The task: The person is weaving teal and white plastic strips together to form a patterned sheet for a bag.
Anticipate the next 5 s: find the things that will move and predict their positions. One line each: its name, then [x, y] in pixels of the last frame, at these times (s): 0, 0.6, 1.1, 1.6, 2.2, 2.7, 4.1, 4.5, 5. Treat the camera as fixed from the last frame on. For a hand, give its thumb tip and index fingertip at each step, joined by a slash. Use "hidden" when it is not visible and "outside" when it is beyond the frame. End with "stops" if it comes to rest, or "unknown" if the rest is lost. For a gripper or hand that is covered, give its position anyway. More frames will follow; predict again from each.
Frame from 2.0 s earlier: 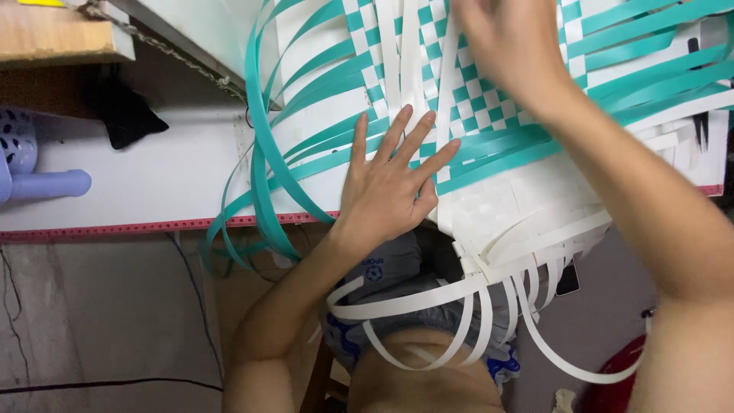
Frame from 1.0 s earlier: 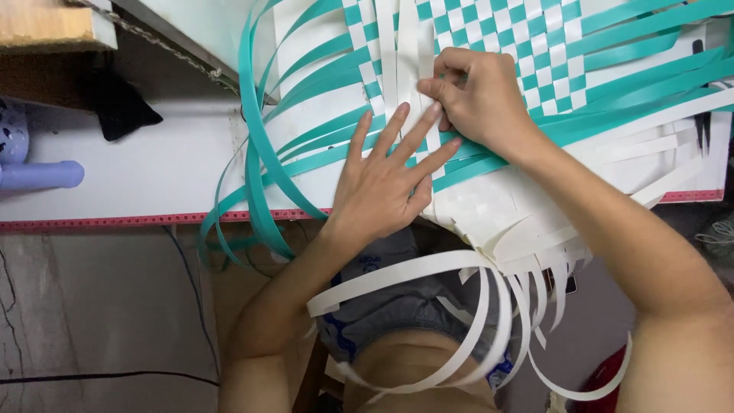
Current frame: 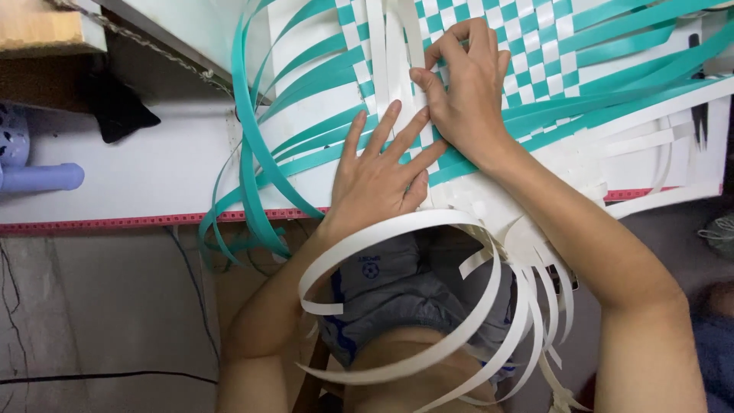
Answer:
white plastic strip: [384, 229] [405, 211] [600, 173] [607, 170] [620, 165] stops
white plastic strip: [442, 348] [442, 348] [442, 348] [442, 348] [441, 197] [535, 76] [519, 197] [552, 225] [535, 238]
left hand: [423, 164]/[445, 141] [431, 174]/[444, 138] stops
right hand: [414, 68]/[430, 66] [448, 224]/[428, 173] [727, 79]/[708, 78] unknown

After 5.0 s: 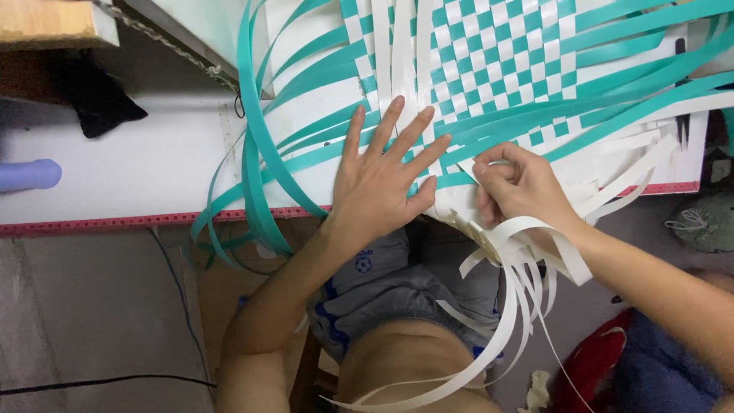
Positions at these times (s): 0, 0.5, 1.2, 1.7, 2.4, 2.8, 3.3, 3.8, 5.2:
white plastic strip: [556, 239] [552, 236] [562, 254] [526, 210] [520, 207] [518, 216] [516, 210] [514, 209] [522, 218]
left hand: [437, 175]/[450, 136] [434, 175]/[453, 138] [432, 175]/[457, 148] [430, 175]/[456, 146] [429, 175]/[453, 152] [429, 176]/[456, 151] [431, 177]/[459, 157] [430, 176]/[459, 154] [431, 175]/[460, 139]
right hand: [473, 162]/[472, 174] [460, 152]/[475, 172] [494, 173]/[506, 205] [458, 123]/[476, 137] [444, 143]/[465, 142] [445, 143]/[463, 145] [444, 130]/[461, 142] [447, 121]/[460, 140] [460, 149]/[462, 127]

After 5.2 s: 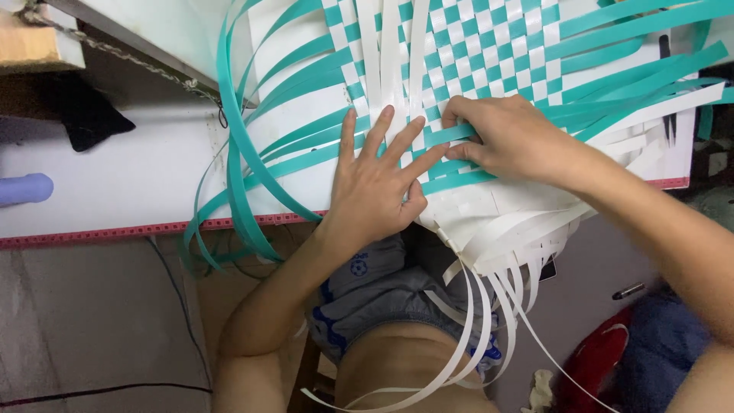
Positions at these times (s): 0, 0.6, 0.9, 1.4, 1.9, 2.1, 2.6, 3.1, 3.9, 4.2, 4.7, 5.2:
white plastic strip: [510, 223] [508, 226] [504, 230] [502, 227] [494, 211] [512, 194] [435, 100] [446, 87] [424, 97] [417, 89] [435, 89] [441, 92]
left hand: [419, 180]/[447, 145] [418, 180]/[448, 150] [422, 182]/[449, 148] [422, 182]/[444, 142] [420, 183]/[442, 148] [421, 182]/[448, 151] [425, 189]/[456, 153] [424, 189]/[450, 149] [428, 188]/[460, 155] [427, 183]/[451, 156] [430, 186]/[448, 157] [446, 189]/[452, 158]
right hand: [449, 154]/[450, 132] [457, 138]/[462, 123] [469, 134]/[465, 119] [452, 116]/[444, 118] [428, 123]/[434, 127] [432, 115]/[434, 121] outside/[442, 18] outside/[482, 5] [416, 52]/[426, 60] [412, 62]/[428, 78] [416, 119]/[449, 132] [426, 113]/[446, 126]

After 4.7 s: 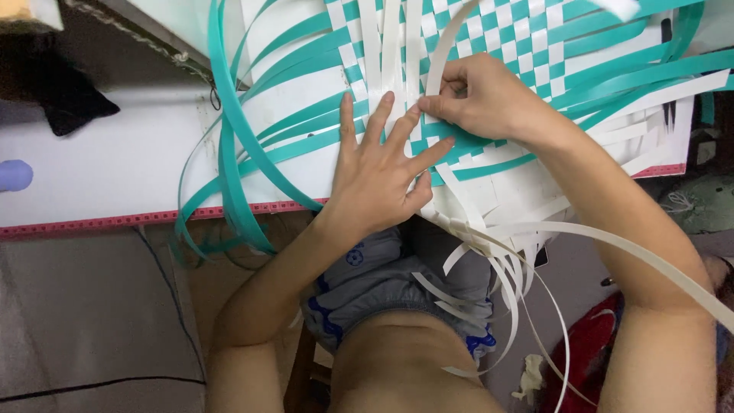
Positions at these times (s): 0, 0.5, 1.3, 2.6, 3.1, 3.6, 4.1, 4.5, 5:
white plastic strip: [436, 71] [443, 73] [466, 108] hidden hidden hidden hidden hidden hidden
white plastic strip: hidden hidden hidden [540, 291] [544, 297] [572, 241] [606, 176] [663, 246] [567, 106]
left hand: [431, 172]/[450, 141] [448, 173]/[454, 142] [443, 173]/[462, 135] [437, 168]/[461, 131] [439, 165]/[462, 131] [436, 176]/[454, 132] [435, 178]/[450, 136] [433, 178]/[451, 132] [438, 177]/[444, 142]
right hand: [417, 102]/[450, 115] [427, 96]/[448, 109] [472, 219]/[497, 218] [448, 244]/[441, 241] [429, 261]/[425, 246] [422, 257]/[411, 248] [432, 246]/[437, 263] [462, 263]/[438, 260] [410, 169]/[429, 194]

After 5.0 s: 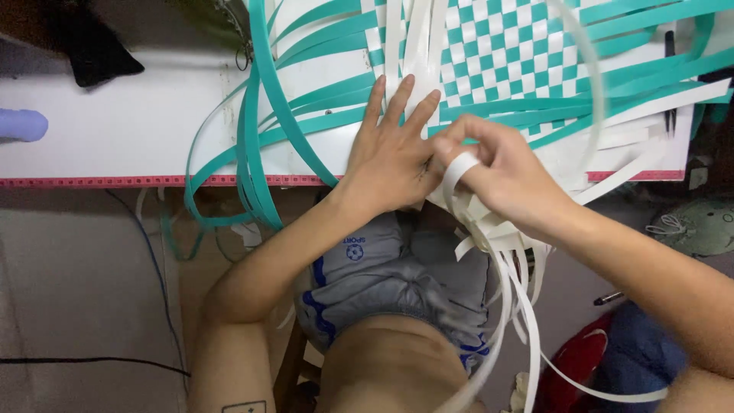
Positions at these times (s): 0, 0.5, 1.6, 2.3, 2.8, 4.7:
white plastic strip: [591, 80] [594, 81] [510, 149] [539, 239] [531, 281] hidden
left hand: [455, 157]/[461, 128] [451, 156]/[463, 110] [436, 158]/[473, 125] [440, 156]/[470, 118] [446, 149]/[468, 111] [446, 146]/[469, 109]
right hand: [434, 140]/[449, 166] [439, 123]/[450, 129] [583, 29]/[574, 9] [529, 167]/[515, 204] [508, 189]/[530, 217] [590, 291]/[550, 225]

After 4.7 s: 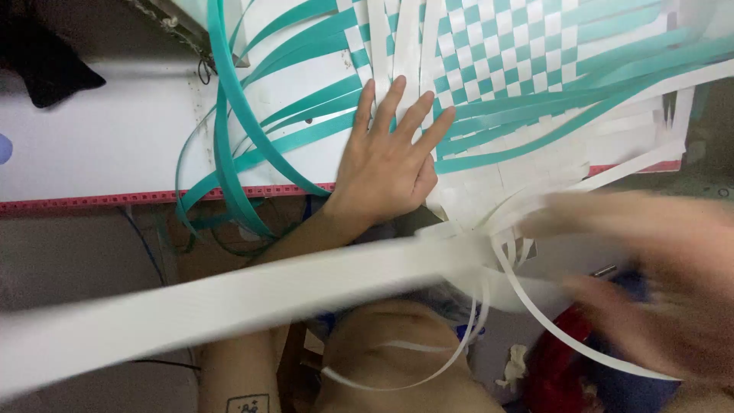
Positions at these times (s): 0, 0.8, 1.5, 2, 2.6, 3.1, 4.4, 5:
white plastic strip: [252, 298] [289, 200] [536, 129] [493, 108] [553, 117] [626, 124] [547, 236] [554, 270]
left hand: [431, 150]/[453, 111] [453, 170]/[457, 107] [435, 153]/[458, 111] [434, 155]/[456, 110] [437, 152]/[456, 110] stops
right hand: [577, 306]/[538, 234] [563, 204]/[475, 192] [574, 32]/[518, 64] [530, 24]/[479, 71] outside/[593, 35] [602, 148]/[600, 123] [518, 196]/[532, 232] [528, 202]/[518, 183]

